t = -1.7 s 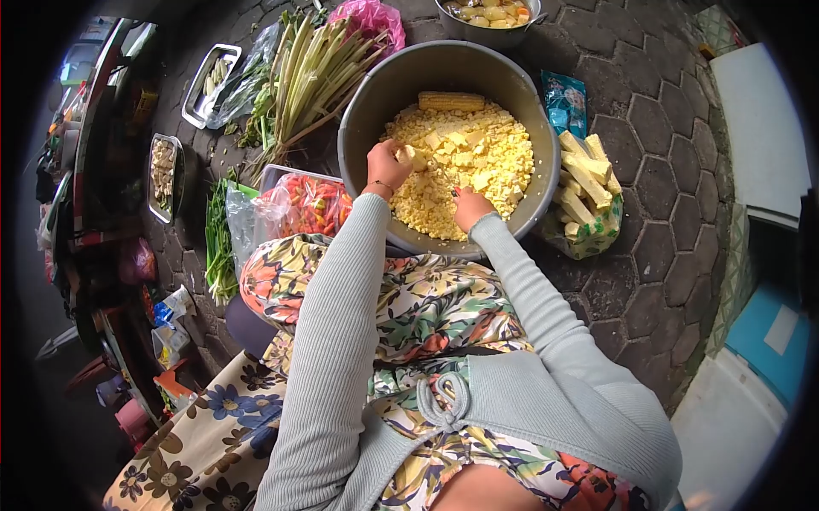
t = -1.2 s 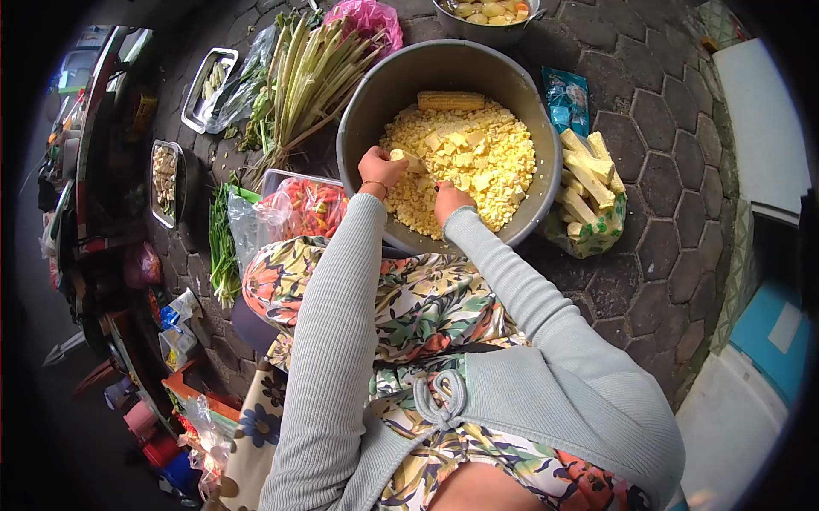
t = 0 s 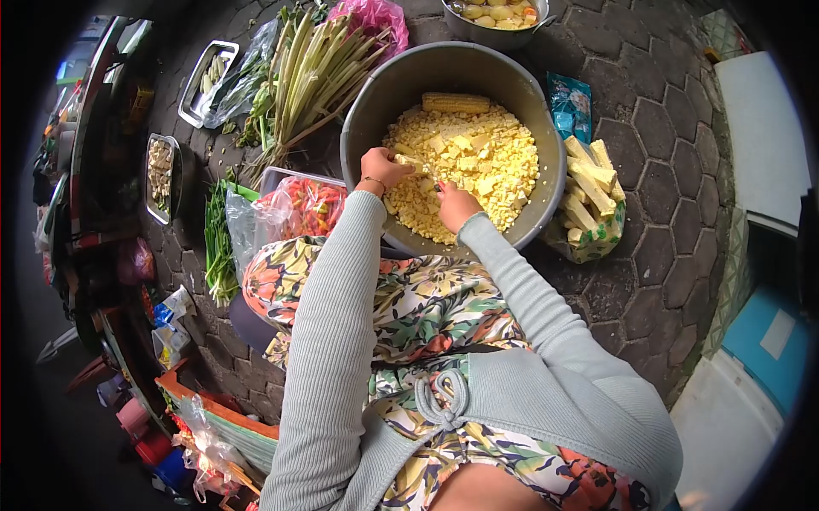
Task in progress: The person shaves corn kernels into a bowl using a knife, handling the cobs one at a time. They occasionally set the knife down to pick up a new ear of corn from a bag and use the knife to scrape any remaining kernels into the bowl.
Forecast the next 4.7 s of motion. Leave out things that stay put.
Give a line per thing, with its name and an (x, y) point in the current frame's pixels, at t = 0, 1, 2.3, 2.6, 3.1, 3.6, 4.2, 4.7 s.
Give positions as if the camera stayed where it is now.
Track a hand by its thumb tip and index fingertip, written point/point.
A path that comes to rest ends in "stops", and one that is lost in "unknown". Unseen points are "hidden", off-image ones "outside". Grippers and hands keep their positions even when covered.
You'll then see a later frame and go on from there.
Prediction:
red-handled knife: (434, 184) (448, 196) (443, 194) (452, 194) (470, 193) (474, 187) (479, 175) (493, 185)
mostly shaved pale corn cob: (408, 164) (409, 178) (413, 181) (416, 180) (497, 163) (587, 212) (595, 191) hidden
left hand: (409, 170)/(394, 163) (403, 190)/(388, 181) (399, 189)/(405, 185) (409, 187)/(406, 178) (482, 148)/(477, 147) (589, 202)/(577, 196) (558, 162)/(558, 149) (402, 123)/(404, 116)
right hand: (441, 195)/(450, 194) (453, 200)/(460, 199) (452, 199)/(457, 197) (450, 197)/(456, 195) (470, 241)/(483, 216) (470, 233)/(482, 204) (472, 227)/(481, 202) (484, 224)/(498, 208)

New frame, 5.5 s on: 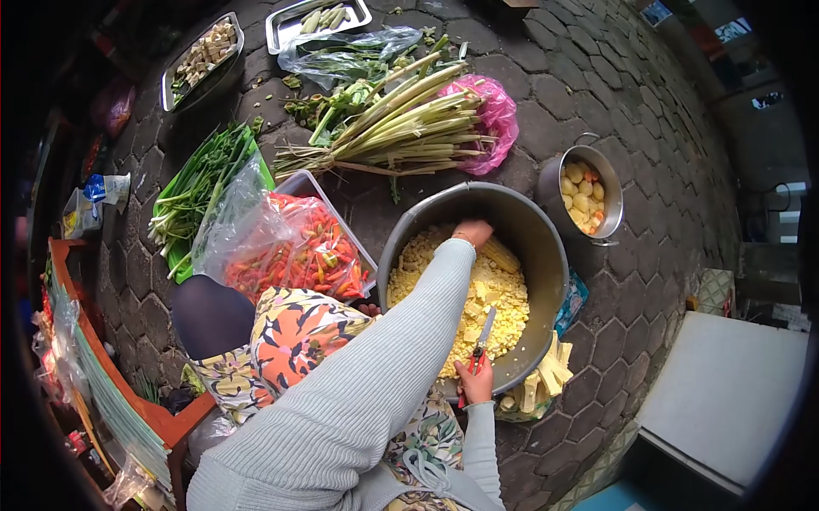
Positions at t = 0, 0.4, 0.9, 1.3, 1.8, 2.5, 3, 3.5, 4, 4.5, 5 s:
red-handled knife: (480, 346) (480, 345) (485, 346) (484, 347) (461, 325) (445, 332) (438, 307) (449, 312) (460, 317) (444, 315) (439, 305)
yellow ear of corn: (499, 254) (498, 254) (500, 268) (473, 290) (451, 305) (440, 309) stops
left hand: (480, 240)/(486, 228) (481, 247)/(488, 230) (496, 276)/(494, 256) (471, 300)/(472, 277) (451, 320)/(453, 297) (440, 316)/(444, 297) (437, 317)/(442, 295) (436, 314)/(441, 296) (436, 304)/(447, 289) (437, 308)/(442, 293) (438, 308)/(442, 296)
right hand: (457, 362)/(471, 357) (456, 362)/(470, 357) (460, 359)/(473, 355) (473, 354)/(470, 355) (455, 349)/(462, 349) (442, 346)/(448, 343) (436, 322)/(442, 319) (433, 312)/(437, 306) (453, 341)/(456, 339) (444, 328)/(450, 327) (436, 322)/(441, 317)

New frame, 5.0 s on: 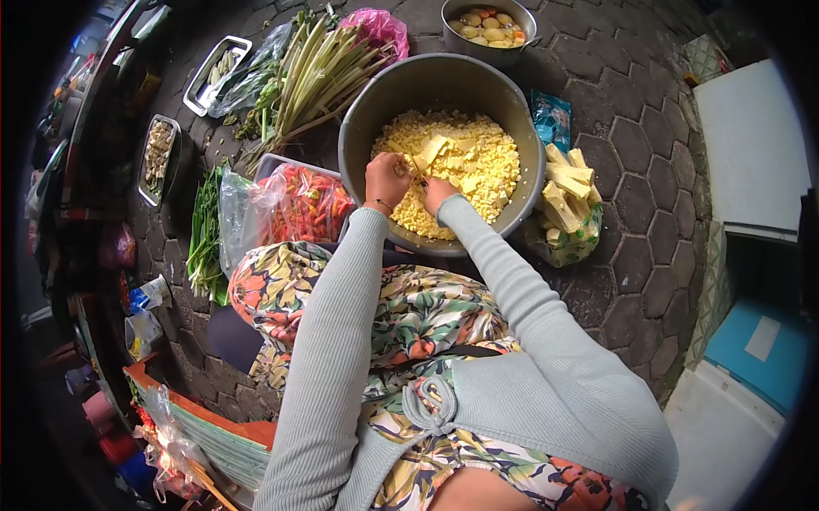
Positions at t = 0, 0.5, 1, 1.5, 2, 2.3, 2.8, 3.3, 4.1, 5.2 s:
red-handled knife: (420, 178) (431, 179) (443, 180) (454, 182) (424, 176) (425, 179) (422, 182) (414, 173) (412, 171) (422, 178)
right hand: (425, 192)/(431, 188) (425, 190)/(429, 187) (429, 196)/(432, 186) (459, 198)/(466, 201) (429, 189)/(439, 187) (428, 192)/(439, 192) (424, 194)/(431, 191) (420, 183)/(426, 183) (417, 175)/(422, 178) (432, 193)/(431, 186)

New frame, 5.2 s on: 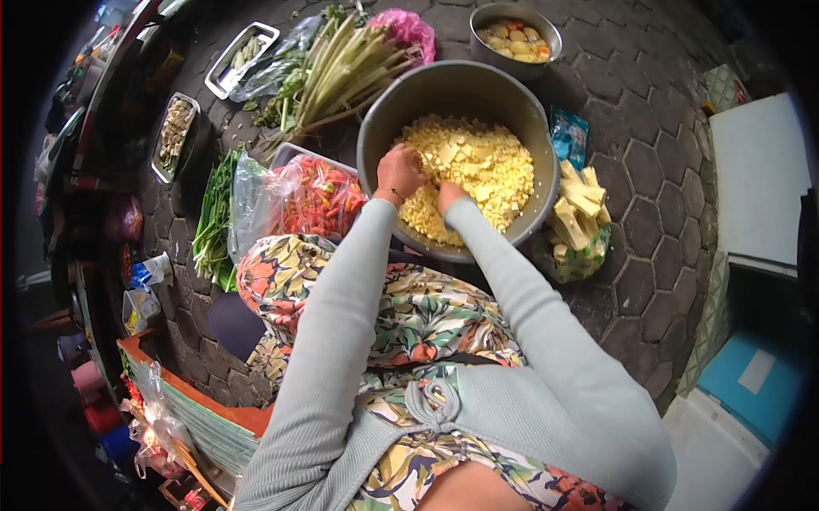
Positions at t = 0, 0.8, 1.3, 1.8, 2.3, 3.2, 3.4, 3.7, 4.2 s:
red-handled knife: (436, 183) (458, 195) (438, 180) (437, 181) (429, 174) (434, 179) stops
left hand: (423, 173)/(419, 163) (409, 161)/(400, 151) (426, 172)/(419, 156) (425, 169)/(420, 159) (418, 166)/(415, 155) (421, 170)/(415, 157) stops
right hand: (446, 198)/(445, 192) (460, 210)/(466, 218) (441, 190)/(452, 189) (443, 189)/(449, 193) (436, 177)/(439, 184) (441, 186)/(448, 189) stops

